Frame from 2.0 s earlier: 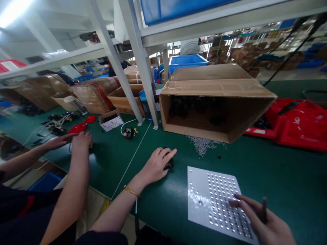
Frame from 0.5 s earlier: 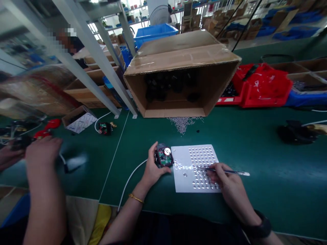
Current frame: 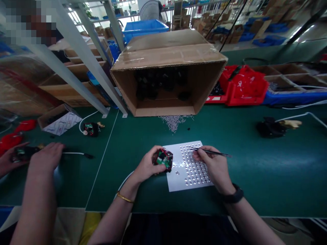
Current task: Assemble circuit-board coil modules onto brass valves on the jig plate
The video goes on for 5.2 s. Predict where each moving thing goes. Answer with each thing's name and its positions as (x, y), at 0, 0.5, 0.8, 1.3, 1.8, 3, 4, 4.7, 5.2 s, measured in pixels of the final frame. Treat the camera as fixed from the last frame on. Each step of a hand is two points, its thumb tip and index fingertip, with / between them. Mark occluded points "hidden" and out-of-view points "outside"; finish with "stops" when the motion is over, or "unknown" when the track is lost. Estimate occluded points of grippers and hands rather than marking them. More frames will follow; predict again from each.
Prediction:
black valve module with brass fitting and white cable: (163, 159) (177, 165) (177, 164) (171, 161) (168, 156) (168, 155) (167, 156) (169, 156) (165, 156)
black tweezers: (209, 152) (200, 145) (200, 145) (199, 146) (189, 155) (188, 154) (190, 149) (223, 148) (244, 148)
left hand: (168, 167)/(165, 151) (184, 174)/(182, 146) (185, 172)/(184, 147) (178, 177)/(173, 150) (175, 168)/(162, 147) (176, 167)/(163, 147) (172, 164)/(161, 152) (168, 161)/(156, 145) (168, 158)/(163, 144)
right hand: (198, 150)/(199, 149) (190, 143)/(190, 145) (190, 144)/(190, 146) (190, 145)/(192, 145) (183, 155)/(184, 154) (178, 155)/(180, 154) (177, 150)/(179, 150) (177, 95)/(179, 96) (236, 142)/(238, 150)

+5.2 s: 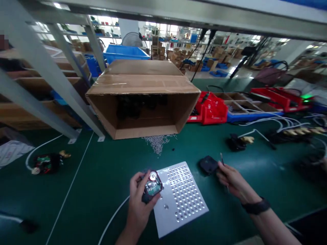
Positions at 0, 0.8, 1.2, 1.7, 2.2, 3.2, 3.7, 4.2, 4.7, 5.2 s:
black valve module with brass fitting and white cable: (151, 186) (172, 193) (172, 194) (163, 186) (163, 189) (163, 192) stops
black tweezers: (223, 167) hidden hidden hidden (181, 193) (192, 165) (177, 135) (174, 165) (173, 172) (175, 159)
black plastic cover: (208, 165) (189, 180) (179, 192) (167, 185) (165, 187) (164, 198) stops
left hand: (155, 192)/(149, 173) (184, 215)/(169, 181) (183, 217)/(169, 180) (166, 206)/(155, 180) (173, 212)/(156, 177) (144, 156)/(144, 159) (156, 155)/(157, 155) (148, 164)/(148, 161) (152, 192)/(154, 190) (148, 199)/(157, 194)
right hand: (216, 161)/(219, 168) (195, 180)/(186, 179) (183, 198)/(173, 184) unknown

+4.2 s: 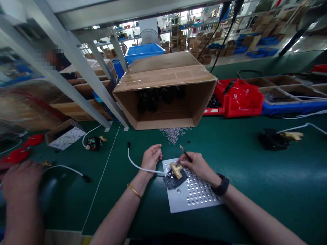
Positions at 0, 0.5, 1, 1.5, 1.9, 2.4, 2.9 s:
black tweezers: (186, 154) (185, 160) (188, 149) (181, 140) (177, 134) (201, 172) (197, 185)
left hand: (162, 151)/(162, 148) (165, 174)/(167, 173) (161, 180)/(169, 177) (169, 145)/(171, 145) (162, 152)/(163, 150) (159, 188)/(157, 189) (171, 196)/(172, 198)
right hand: (180, 162)/(179, 163) (180, 164)/(178, 166) (184, 151)/(180, 150) (179, 137)/(180, 137) (177, 137)/(178, 137) (189, 175)/(189, 171) (190, 185)/(188, 184)

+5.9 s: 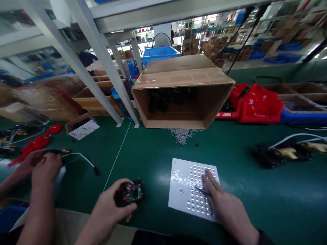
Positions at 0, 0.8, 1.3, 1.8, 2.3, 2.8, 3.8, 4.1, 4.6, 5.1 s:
black valve module with brass fitting and white cable: (130, 193) (177, 177) (172, 178) (180, 204) (181, 202) (175, 193) (174, 177) stops
black tweezers: (205, 193) (195, 178) (226, 180) (218, 179) (217, 189) (215, 188) (198, 176) stops
white sheet of silver stickers: (194, 189) (192, 170) stops
left hand: (133, 203)/(129, 184) (186, 189)/(169, 163) (173, 182)/(172, 168) (187, 222)/(192, 188) (187, 217)/(193, 185) (181, 214)/(179, 179) (179, 189)/(170, 167) (179, 189)/(170, 169) (179, 189)/(170, 168) (178, 185)/(170, 167)
right hand: (209, 188)/(202, 174) (184, 178)/(180, 174) (225, 169)/(207, 177) (203, 174)/(204, 176) (202, 183)/(201, 186) (201, 185)/(202, 185) (190, 175)/(190, 175) (189, 175)/(190, 175) stops

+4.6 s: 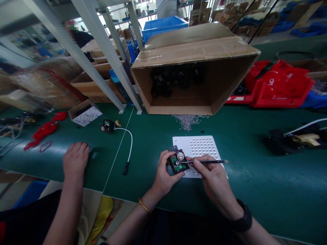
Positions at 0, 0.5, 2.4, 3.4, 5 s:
black valve module with brass fitting and white cable: (179, 162) (178, 160) (177, 160) (197, 168) (192, 161)
black plastic cover: hidden hidden hidden (204, 167) (193, 168)
left hand: (183, 174)/(174, 154) (182, 170)/(174, 153) (179, 169)/(174, 154) (200, 180)/(198, 158) (144, 136)/(125, 127)

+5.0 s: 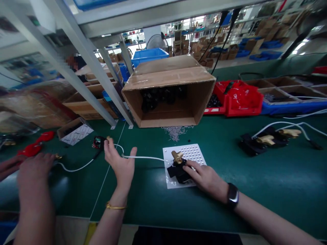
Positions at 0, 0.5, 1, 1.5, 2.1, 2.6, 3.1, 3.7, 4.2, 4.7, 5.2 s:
black tweezers: hidden (207, 153) (185, 130) (195, 148) (192, 156) (192, 160) (195, 158) (195, 130) (203, 168) (199, 175) hidden
left hand: (134, 148)/(116, 142) (166, 139)/(166, 139) (166, 147)/(165, 147) (165, 158)/(163, 161) (173, 164)/(171, 163) (171, 165)/(176, 166) (168, 168)/(176, 165) (174, 140)/(175, 139) (169, 140)/(171, 140) (172, 142)/(173, 141) (169, 143)/(170, 141)
right hand: (196, 174)/(184, 169) (199, 153)/(194, 152) (185, 133)/(185, 132) (189, 154)/(189, 157) (188, 158)/(186, 160) (192, 161)/(187, 162) (190, 161)/(186, 161) (194, 133)/(193, 134) (196, 169)/(195, 169) (197, 175)/(193, 176) (191, 180)/(184, 158)

